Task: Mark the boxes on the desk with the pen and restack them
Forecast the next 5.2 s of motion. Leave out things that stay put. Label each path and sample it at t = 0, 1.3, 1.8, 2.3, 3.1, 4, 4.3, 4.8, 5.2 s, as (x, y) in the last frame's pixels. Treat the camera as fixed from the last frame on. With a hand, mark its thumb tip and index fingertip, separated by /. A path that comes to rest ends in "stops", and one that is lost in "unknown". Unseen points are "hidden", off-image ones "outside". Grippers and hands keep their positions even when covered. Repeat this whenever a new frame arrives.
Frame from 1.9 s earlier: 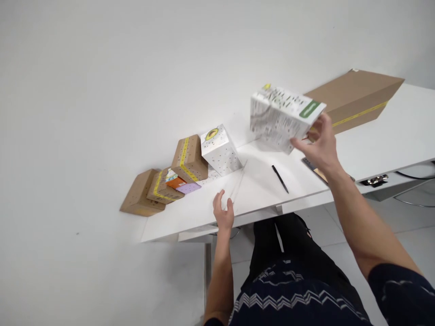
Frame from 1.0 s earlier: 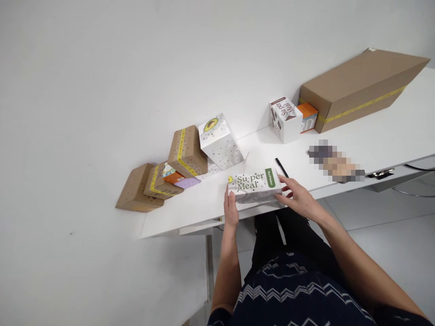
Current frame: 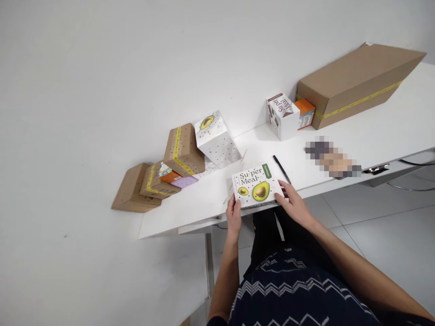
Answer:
black pen: (281, 168) (281, 168) (281, 168) (281, 168) (279, 169) (260, 162) (258, 163) (255, 164) (271, 158)
left hand: (239, 199)/(237, 192) (241, 205)/(236, 196) (224, 196)/(229, 189) (228, 195)/(230, 190) (228, 196)/(229, 190) (253, 190)/(253, 184) stops
right hand: (276, 193)/(276, 181) (278, 191)/(275, 179) (282, 178)/(275, 175) (278, 178)/(274, 177) (286, 177)/(288, 179) (248, 169)/(249, 172) (247, 169)/(248, 173) (246, 169)/(246, 173) (255, 159)/(254, 163)

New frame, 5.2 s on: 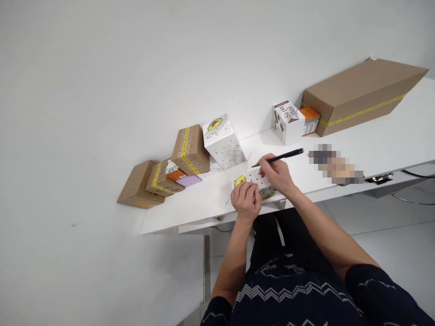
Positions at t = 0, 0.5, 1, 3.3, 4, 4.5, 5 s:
white Super Meal avocado box: (256, 184) (259, 184) (260, 183) hidden (265, 180) (259, 183) (260, 183)
black pen: (279, 158) (286, 166) (287, 172) stops
smartphone with a picture on its case: (334, 166) (334, 166) (334, 163) (257, 201) (257, 200) (320, 159) (325, 163)
right hand: (261, 160)/(259, 164) (284, 176)/(289, 175) (316, 168)/(328, 161) (262, 189)/(241, 192) (261, 188)/(241, 190) (321, 165)/(319, 156) (314, 170)/(321, 162)

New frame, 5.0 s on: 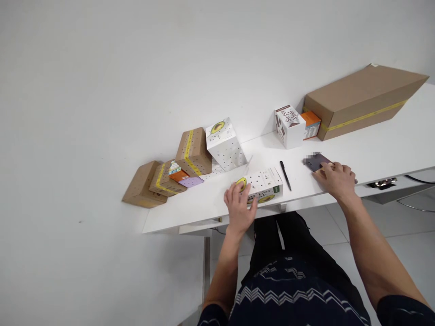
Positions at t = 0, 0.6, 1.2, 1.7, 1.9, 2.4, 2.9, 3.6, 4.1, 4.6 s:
white Super Meal avocado box: (260, 186) (245, 172) (204, 117) stops
black pen: (285, 176) (285, 176) (285, 176) (285, 176) (285, 176) (285, 176) (286, 175) (288, 170) (298, 174) (304, 177)
white Super Meal chocolate box: (290, 127) (290, 127) (290, 127) (287, 123) (289, 127) (263, 178) (257, 185) stops
left hand: (254, 199)/(250, 185) (238, 190)/(223, 176) (204, 128)/(183, 122) (232, 186)/(224, 177) (240, 206)/(238, 198) (247, 203)/(244, 193) (248, 202)/(244, 194) (248, 202)/(242, 195) (249, 202)/(243, 195) (241, 200)/(238, 193)
right hand: (314, 173)/(322, 165) (298, 182)/(296, 179) (299, 181)/(295, 179) (282, 136)/(299, 119) (286, 136)/(299, 120) (281, 187)/(286, 182) (290, 192)/(285, 190) (287, 174)/(290, 181) (291, 176)/(290, 177) (295, 173)/(293, 174)

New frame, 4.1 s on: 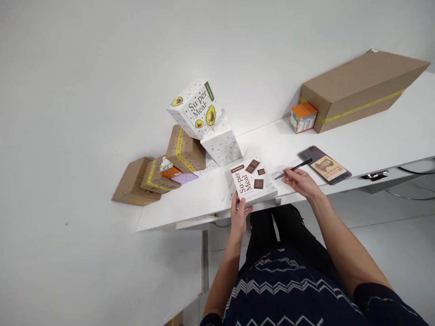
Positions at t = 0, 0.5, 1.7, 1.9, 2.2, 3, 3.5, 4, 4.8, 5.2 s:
black pen: (294, 168) (299, 172) (303, 170) (305, 170) (299, 168) (279, 164) (275, 165) (273, 167) (285, 162) (287, 166)
white Super Meal chocolate box: (252, 180) (249, 182) (245, 178) (241, 184) (253, 182) (260, 184) (262, 185) (265, 185) (267, 184) (272, 182)
left hand: (244, 198)/(237, 191) (235, 196)/(232, 189) (253, 198)/(253, 188) (262, 203)/(272, 193) (278, 204)/(288, 195) (256, 201)/(251, 193) (264, 198)/(262, 187) stops
right hand: (286, 170)/(286, 172) (291, 168)/(288, 168) (296, 166)/(296, 170) (297, 166)/(294, 166) (287, 167)/(289, 166) (264, 170)/(264, 170) (263, 167)/(262, 168) (262, 169)/(264, 174) (273, 159)/(272, 164) (284, 170)/(291, 177)

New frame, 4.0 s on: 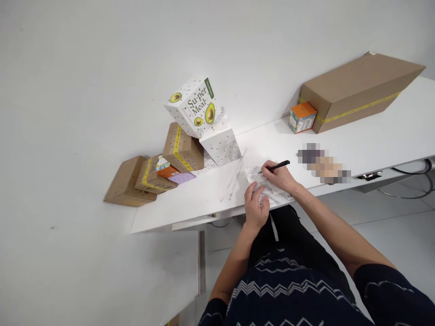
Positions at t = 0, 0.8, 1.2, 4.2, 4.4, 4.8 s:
black pen: (275, 167) (287, 162) (287, 166) (288, 172) stops
smartphone with a picture on its case: (324, 165) (324, 165) (324, 165) (276, 191) (280, 191) (328, 155)
white Super Meal chocolate box: (266, 186) (268, 184) (273, 182) hidden (283, 178) (268, 175)
right hand: (263, 169)/(265, 173) (274, 159)/(273, 163) (284, 170)/(291, 177) (276, 183)/(259, 182) (280, 181)/(261, 181) (317, 164)/(320, 157)

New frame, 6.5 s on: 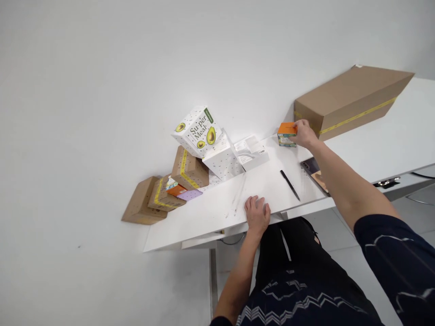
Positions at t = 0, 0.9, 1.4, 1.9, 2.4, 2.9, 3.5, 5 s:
black pen: (290, 185) (290, 185) (290, 185) (290, 185) (290, 185) (290, 185) (288, 182) (272, 189)
small orange and teal carton: (287, 135) (261, 213) (257, 204) (256, 201) (257, 200) (251, 200) (250, 203) (257, 195)
left hand: (266, 206)/(264, 199) (256, 218)/(247, 203) (263, 217)/(237, 198) (252, 218)/(245, 201) (242, 206)/(245, 202) (252, 207)/(239, 194) (260, 212)/(235, 199) (263, 210)/(263, 201)
right hand: (290, 141)/(292, 128) (274, 208)/(272, 204) (277, 205)/(270, 196) (273, 198)/(268, 197) (276, 198)/(271, 195) (268, 206)/(264, 209) (288, 190)/(292, 189) (262, 191)/(261, 194)

